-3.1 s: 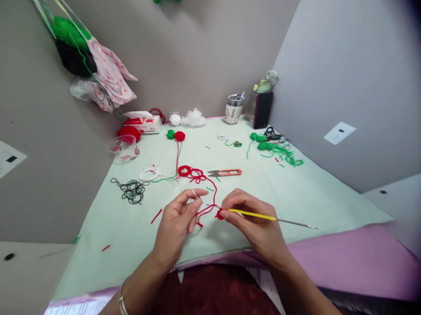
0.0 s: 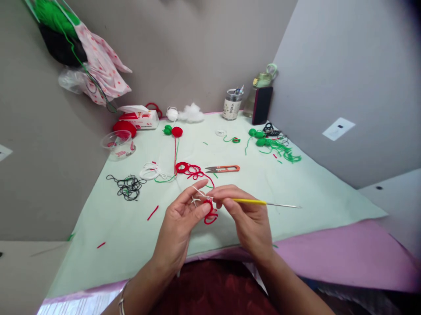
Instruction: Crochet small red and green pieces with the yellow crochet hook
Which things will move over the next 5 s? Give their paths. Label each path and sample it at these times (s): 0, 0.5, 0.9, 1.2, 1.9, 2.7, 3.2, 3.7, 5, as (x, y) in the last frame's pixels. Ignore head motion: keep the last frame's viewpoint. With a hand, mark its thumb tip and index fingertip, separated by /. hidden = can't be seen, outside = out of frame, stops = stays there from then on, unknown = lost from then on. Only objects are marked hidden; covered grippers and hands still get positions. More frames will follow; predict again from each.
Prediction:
yellow crochet hook: (249, 201) (249, 188) (263, 200) (267, 213) (273, 209) (269, 245) (273, 237) (265, 239) (272, 218)
left hand: (217, 203)/(208, 181) (212, 201)/(209, 186) (209, 200)/(209, 188) (208, 200)/(207, 189) (217, 207)/(211, 188) (211, 206)/(209, 190) (211, 204)/(204, 188) (213, 202)/(207, 187) (213, 208)/(212, 182)
right hand: (221, 197)/(211, 199) (236, 188)/(226, 195) (240, 199)/(228, 205) (236, 208)/(221, 211) (243, 205)/(229, 210) (229, 226)/(216, 222) (234, 221)/(221, 217) (227, 220)/(217, 217) (236, 211)/(224, 216)

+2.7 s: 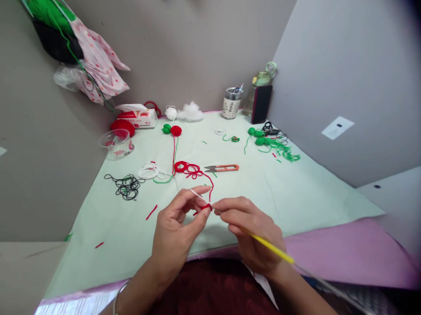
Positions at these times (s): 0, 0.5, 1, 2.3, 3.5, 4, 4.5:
yellow crochet hook: (268, 245) (273, 237) (264, 239) (271, 217) (267, 205) (265, 211) (272, 213)
left hand: (210, 206)/(208, 189) (209, 204)/(203, 188) (211, 201)/(205, 186) (212, 207)/(211, 181) (206, 207)/(224, 183) (207, 204)/(209, 184) (209, 202)/(207, 182)
right hand: (228, 226)/(214, 222) (233, 221)/(219, 216) (226, 220)/(215, 216) (235, 210)/(223, 216) (235, 201)/(221, 207) (234, 200)/(220, 204) (239, 207)/(225, 206)

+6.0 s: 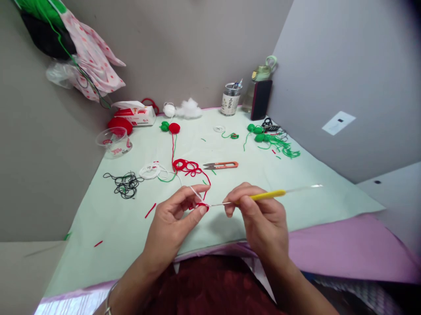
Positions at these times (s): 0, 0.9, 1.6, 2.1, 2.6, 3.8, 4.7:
yellow crochet hook: (264, 196) (261, 196) (259, 192) (265, 201) (257, 251) (266, 205) (259, 196)
white yarn: (195, 192) (195, 190) (191, 185) (186, 182) (177, 182) (187, 187) (192, 189)
left hand: (207, 204)/(209, 189) (209, 200)/(207, 184) (210, 200)/(202, 175) (210, 203)/(195, 169) (205, 198)/(186, 168) (207, 202)/(198, 173) (212, 201)/(202, 176)
right hand: (241, 196)/(228, 201) (239, 196)/(227, 198) (243, 190)/(229, 196) (238, 200)/(225, 207) (218, 223)/(204, 219) (240, 203)/(228, 204) (240, 194)/(227, 198)

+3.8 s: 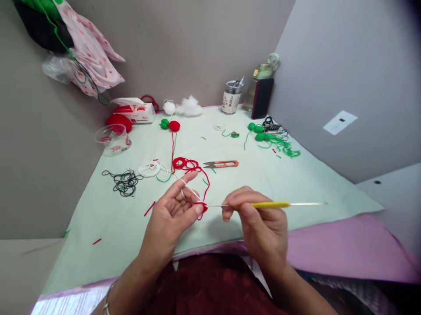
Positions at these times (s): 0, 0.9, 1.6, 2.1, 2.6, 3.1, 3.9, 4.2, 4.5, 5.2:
yellow crochet hook: (267, 205) (260, 196) (260, 194) (259, 196) (259, 197) (262, 201) (260, 234) (258, 211) (254, 197) (256, 196)
white yarn: (187, 186) (193, 187) (189, 192) stops
left hand: (207, 201)/(198, 172) (213, 200)/(202, 175) (210, 197)/(205, 203) (210, 197)/(205, 204) (210, 197)/(206, 205) (211, 202)/(207, 201) (208, 197)/(203, 201) (209, 197)/(204, 200) stops
right hand: (241, 203)/(228, 203) (241, 194)/(228, 197) (242, 193)/(228, 197) (240, 194)/(227, 197) (238, 195)/(225, 199) (237, 198)/(225, 200) (229, 216)/(219, 209) (232, 204)/(221, 201) (241, 193)/(227, 197) (239, 196)/(225, 198)

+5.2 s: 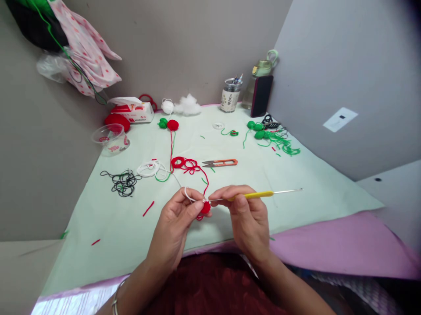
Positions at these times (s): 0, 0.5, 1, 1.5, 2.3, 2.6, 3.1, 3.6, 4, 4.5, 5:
yellow crochet hook: (254, 195) (256, 198) (240, 231) (255, 192) (253, 191) (262, 218) (269, 218) (266, 216) (250, 256) (253, 209) (257, 197)
white yarn: (187, 193) (186, 192) (187, 184) (195, 188) (195, 191) (193, 191) (191, 189) (192, 191) (189, 188) (197, 191) (192, 187)
left hand: (207, 196)/(204, 202) (207, 197)/(202, 202) (215, 204)/(200, 179) (206, 199)/(206, 178) (208, 203)/(207, 184) (206, 203)/(204, 185) (206, 203)/(203, 185) (204, 201)/(204, 186) (214, 207)/(204, 182) (213, 204)/(209, 183) (207, 198)/(203, 179)
right hand: (238, 195)/(223, 197) (236, 196)/(221, 199) (212, 209)/(200, 204) (235, 193)/(222, 195) (236, 193)/(223, 199) (228, 213)/(213, 211) (236, 213)/(220, 207) (234, 212)/(217, 212) (216, 224)/(201, 215) (226, 202)/(211, 203) (230, 195)/(217, 196)

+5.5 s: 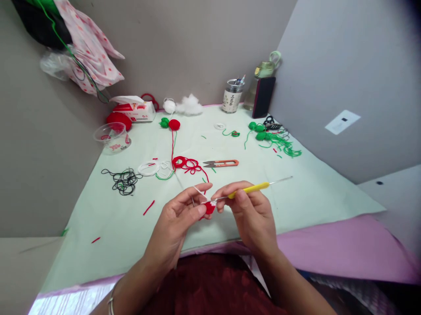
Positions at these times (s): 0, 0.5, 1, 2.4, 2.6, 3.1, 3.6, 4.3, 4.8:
yellow crochet hook: (251, 189) (268, 217) (261, 216) (266, 221) (267, 233) (267, 214) (234, 242) (251, 200) (253, 200)
small red crochet piece: (209, 208) (208, 209) (206, 207) (206, 207) (206, 206) (202, 208) (205, 198) (209, 211) (209, 210)
left hand: (209, 202)/(211, 185) (210, 204)/(209, 188) (215, 206)/(210, 186) (200, 197)/(206, 188) (208, 200)/(207, 187) (207, 198)/(206, 181) (213, 200)/(210, 182) (204, 193)/(213, 181) (204, 198)/(209, 186)
right hand: (236, 189)/(223, 195) (238, 213)/(219, 209) (232, 212)/(215, 210) (233, 213)/(215, 211) (230, 220)/(214, 212) (234, 208)/(220, 201) (214, 214)/(203, 206) (227, 199)/(214, 201) (231, 200)/(221, 201)

